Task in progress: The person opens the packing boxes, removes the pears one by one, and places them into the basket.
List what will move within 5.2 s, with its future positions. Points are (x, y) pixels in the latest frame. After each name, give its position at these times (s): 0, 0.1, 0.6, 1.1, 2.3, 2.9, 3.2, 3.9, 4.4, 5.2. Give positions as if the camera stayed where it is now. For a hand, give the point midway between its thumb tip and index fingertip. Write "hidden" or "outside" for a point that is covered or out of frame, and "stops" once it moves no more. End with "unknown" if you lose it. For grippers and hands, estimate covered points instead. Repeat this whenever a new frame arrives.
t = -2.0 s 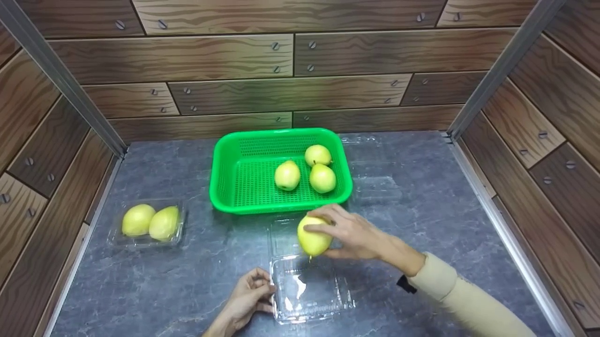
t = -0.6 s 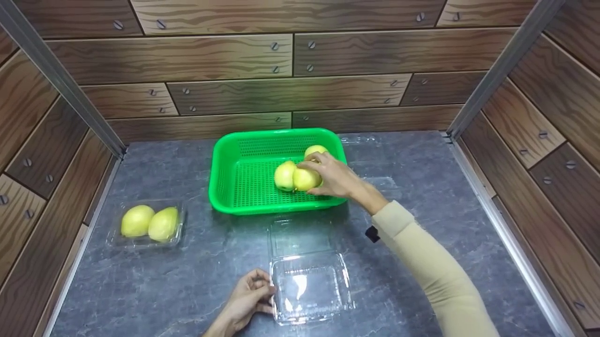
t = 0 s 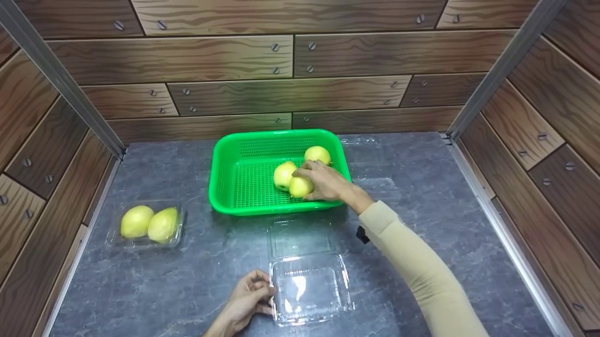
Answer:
empty clear plastic clamshell box: (307, 271) (308, 272) (308, 272) (308, 272) (309, 272) (308, 273) (309, 273) (309, 273) (314, 272) (328, 265)
left hand: (284, 289) (283, 289) (283, 289) (283, 289) (283, 289) (283, 289) (283, 289) (284, 290) (290, 290) (306, 282)
right hand: (307, 192) (306, 194) (305, 197) (304, 196) (317, 196) (344, 209) (353, 221) (350, 251) (351, 259) (364, 255)

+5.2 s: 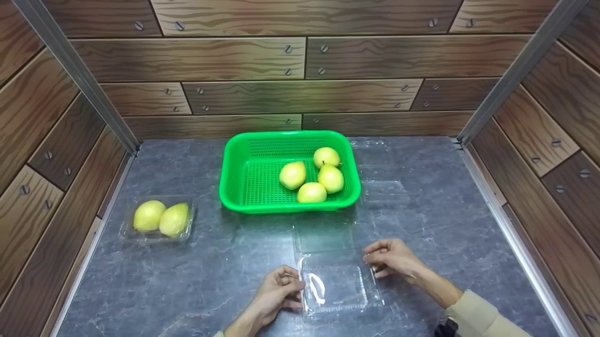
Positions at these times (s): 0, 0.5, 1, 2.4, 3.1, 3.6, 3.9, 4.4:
empty clear plastic clamshell box: (335, 265) (344, 265) (359, 265) (405, 263) (421, 262) stops
left hand: (312, 282) (318, 273) (300, 247) (276, 212) stops
right hand: (370, 257) (379, 257) (393, 258) (439, 259) (457, 259) (451, 231) (421, 215) (368, 210)

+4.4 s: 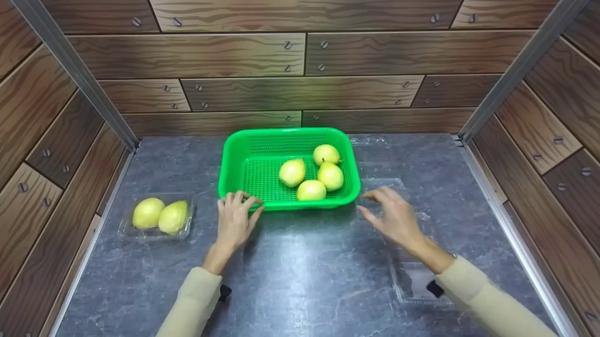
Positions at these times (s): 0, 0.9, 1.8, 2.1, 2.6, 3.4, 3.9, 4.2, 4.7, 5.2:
clear plastic box with two pears: (157, 216) (157, 216) (159, 216) (159, 217) (167, 222) (190, 235) (205, 243) (212, 245) (229, 249) (245, 252)
left hand: (274, 209) (219, 211) (194, 215) (196, 217) (203, 225) (226, 242) (241, 253) (249, 257) (264, 263) (281, 268)
right hand: (368, 207) (338, 207) stops

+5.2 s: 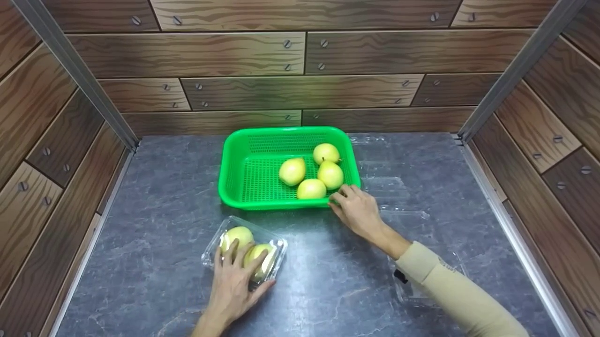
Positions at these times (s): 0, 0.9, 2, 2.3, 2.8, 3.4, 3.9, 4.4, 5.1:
clear plastic box with two pears: (246, 251) (278, 253) (295, 258) (296, 258) (296, 257) (297, 258) (296, 257) (299, 256) (304, 256)
left hand: (281, 267) (312, 273) (321, 271) (309, 266) (296, 261) (292, 261) (293, 262) (294, 265) (299, 270)
right hand: (338, 205) (338, 205) (337, 210) (334, 223) (332, 240) (320, 268) (313, 276) (318, 275) (325, 269)

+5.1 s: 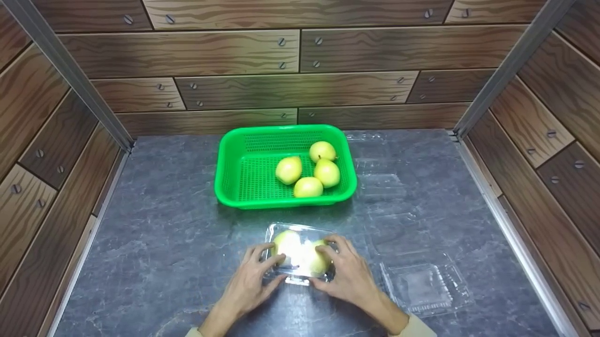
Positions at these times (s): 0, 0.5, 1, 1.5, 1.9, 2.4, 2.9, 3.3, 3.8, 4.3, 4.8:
left hand: (296, 268) (298, 271) (289, 264) (279, 270) (293, 285) (309, 284) (305, 284) (303, 283) (298, 282) (298, 279) (299, 276)
right hand: (322, 266) (325, 264) (327, 264) (335, 263) (343, 255) (347, 255) (345, 261) (344, 266) (337, 273) (334, 279) (331, 286)

